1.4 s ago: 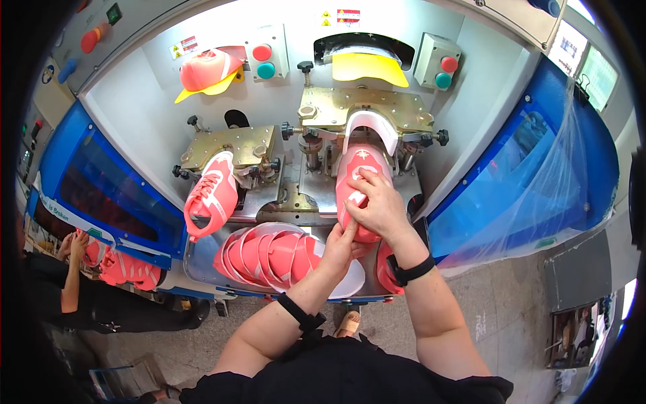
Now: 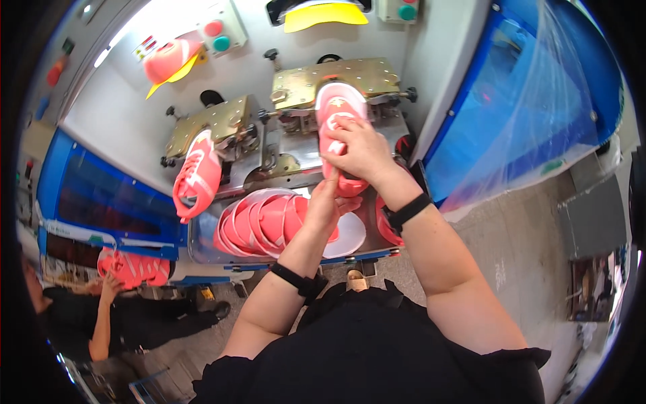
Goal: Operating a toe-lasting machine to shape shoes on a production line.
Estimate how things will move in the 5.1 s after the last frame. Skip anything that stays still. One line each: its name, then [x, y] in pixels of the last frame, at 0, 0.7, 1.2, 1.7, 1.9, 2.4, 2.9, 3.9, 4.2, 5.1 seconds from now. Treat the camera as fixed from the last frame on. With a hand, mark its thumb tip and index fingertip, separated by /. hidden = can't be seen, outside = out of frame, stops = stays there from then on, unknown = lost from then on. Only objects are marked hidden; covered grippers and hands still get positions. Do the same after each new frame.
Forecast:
pink laced shoe upper with white trim: [343, 136] [374, 161] [351, 149] stops
pink laced shoe upper with white trim: hidden hidden [332, 248] [256, 212] [213, 195] [219, 171] [304, 4] [326, 10] stops
pink laced shoe upper with white trim: [197, 176] [197, 176] [197, 176] [197, 176] [197, 176] [197, 176] [197, 176] [197, 176] [186, 194] [191, 181]
left hand: [330, 167]/[348, 174] [327, 255]/[318, 240] [316, 258]/[301, 235] [243, 279]/[253, 264] [183, 245]/[203, 217] [181, 184]/[212, 154] [171, 220]/[200, 199] [198, 246]/[212, 239] [171, 223]/[188, 215] [179, 186]/[189, 185]
right hand: [327, 157]/[330, 134] [340, 210]/[335, 195] [346, 242]/[346, 240] [264, 222]/[259, 213] [255, 205]/[248, 193] [257, 237]/[235, 215] outside [239, 241]/[234, 230] [188, 251]/[179, 226] [179, 230]/[180, 219]

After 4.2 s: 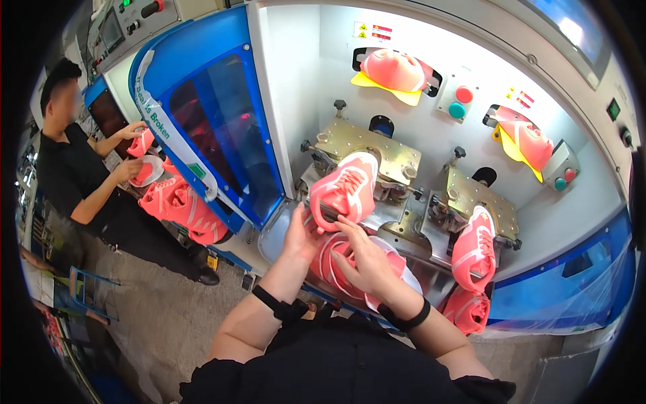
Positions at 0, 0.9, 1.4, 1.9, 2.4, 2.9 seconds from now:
pink laced shoe upper with white trim: [344, 191] [350, 185] [352, 190] [354, 190] [343, 226] [355, 245]
left hand: [299, 202]/[316, 204] [321, 170]/[329, 177] [318, 178]/[327, 184] [314, 161]/[332, 168] [269, 176]/[281, 163] [219, 184]/[227, 193]
right hand: [336, 255]/[341, 225] [309, 217]/[321, 209] [301, 224]/[315, 208] [299, 209]/[308, 201] [318, 266]/[320, 248] [325, 292]/[331, 278]

